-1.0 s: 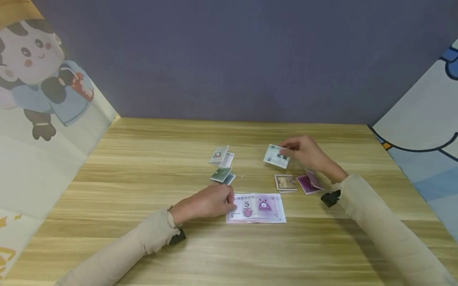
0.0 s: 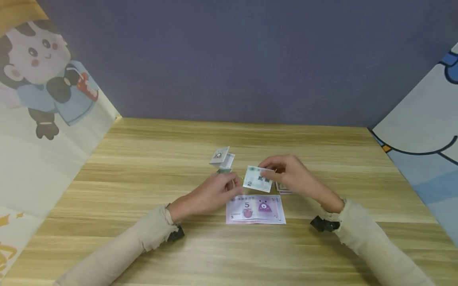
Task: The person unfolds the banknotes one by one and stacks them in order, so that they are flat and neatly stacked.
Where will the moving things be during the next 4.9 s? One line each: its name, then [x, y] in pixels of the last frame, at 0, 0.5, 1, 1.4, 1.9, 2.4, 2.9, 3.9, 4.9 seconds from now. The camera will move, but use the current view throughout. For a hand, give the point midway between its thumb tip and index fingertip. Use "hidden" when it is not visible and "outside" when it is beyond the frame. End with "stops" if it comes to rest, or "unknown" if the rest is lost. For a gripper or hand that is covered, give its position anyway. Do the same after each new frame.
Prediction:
pale green 2 banknote: [258, 179] [253, 187] [257, 187] [252, 189] [250, 190] [254, 191] [254, 195] [255, 196] [254, 206]
left hand: [244, 192] [243, 191] [244, 191] [242, 190] [242, 190] [242, 190] [235, 194] [231, 201] [232, 213]
right hand: [262, 173] [260, 177] [258, 176] [250, 179] [253, 183] [267, 185] [275, 189] [281, 197] [279, 209]

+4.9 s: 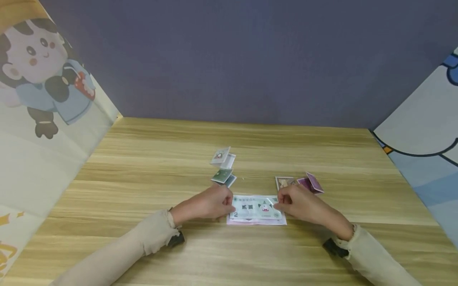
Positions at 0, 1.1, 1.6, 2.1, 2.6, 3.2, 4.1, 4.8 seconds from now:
left hand: [233, 214] [232, 215] [232, 216] [222, 196] [213, 180] [211, 161] [220, 155] [221, 151]
right hand: [281, 210] [282, 210] [283, 207] [282, 201] [280, 189] [272, 168] [248, 151] [244, 151]

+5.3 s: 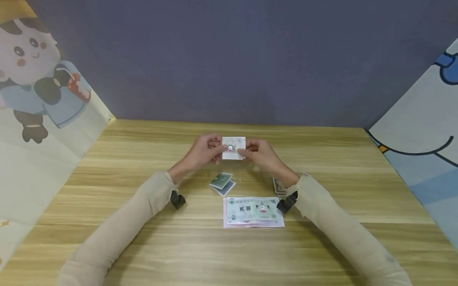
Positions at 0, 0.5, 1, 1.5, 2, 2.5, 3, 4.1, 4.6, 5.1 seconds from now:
white 1 banknote: [233, 148] [240, 155] [243, 169] [246, 182] [245, 201] [246, 202] [247, 198] [253, 207] stops
left hand: [228, 149] [233, 166] [234, 179] [239, 196] [246, 190] [244, 197] [231, 196] [230, 208] stops
right hand: [242, 152] [250, 159] [253, 174] [257, 186] [253, 202] [256, 201] [269, 200] [280, 212] stops

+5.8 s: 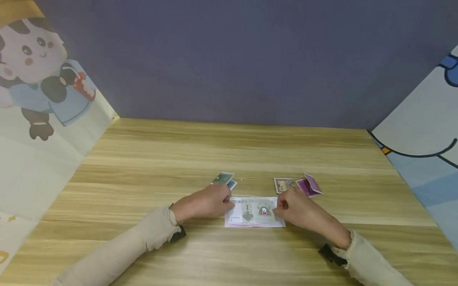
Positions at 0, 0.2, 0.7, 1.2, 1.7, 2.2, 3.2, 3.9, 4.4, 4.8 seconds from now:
magenta banknote: [309, 186] [309, 186] [309, 186] [309, 186] [309, 186] [311, 187] [306, 194] [270, 199] [266, 190] [258, 196]
left hand: [229, 209] [230, 209] [231, 210] [233, 208] [238, 201] [243, 199] [252, 196] [258, 202] [252, 194] [250, 196]
right hand: [280, 215] [280, 215] [279, 216] [286, 203] [307, 173] [313, 182] [303, 190] [270, 193] [273, 176] [261, 188]

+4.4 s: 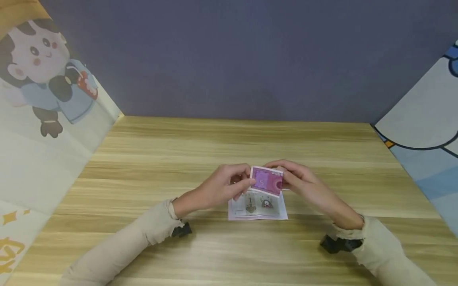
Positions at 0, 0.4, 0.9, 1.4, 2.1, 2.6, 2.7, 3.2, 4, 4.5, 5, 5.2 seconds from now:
magenta banknote: [266, 181] [259, 188] [260, 193] [264, 192] [264, 195] [259, 195] [258, 196] [256, 203] stops
left hand: [254, 187] [252, 190] [252, 190] [249, 192] [241, 199] [236, 202] [236, 203] [236, 210] [233, 211] [234, 201] [225, 177] [224, 172]
right hand: [275, 170] [263, 182] [269, 187] [277, 186] [284, 193] [281, 195] [280, 196] [278, 204] [280, 206] [275, 196] [265, 186] [262, 181]

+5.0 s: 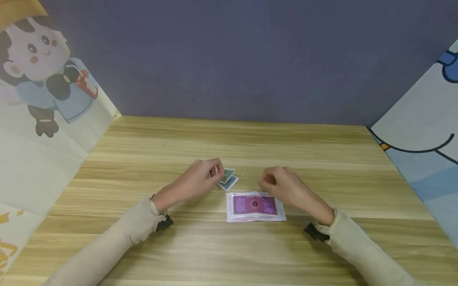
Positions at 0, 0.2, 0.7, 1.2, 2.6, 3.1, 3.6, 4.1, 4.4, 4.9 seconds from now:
dark green banknote: [228, 179] [228, 179] [228, 179] [227, 178] [234, 164] [240, 161] [246, 173] [247, 187] [248, 193] [252, 192]
left hand: [224, 178] [222, 173] [221, 170] [224, 172] [230, 174] [233, 171] [237, 168] [251, 174] [253, 180] [242, 184]
right hand: [264, 187] [261, 182] [259, 169] [252, 161] [242, 165] [250, 158] [254, 170] [253, 181] [254, 184] [264, 186]

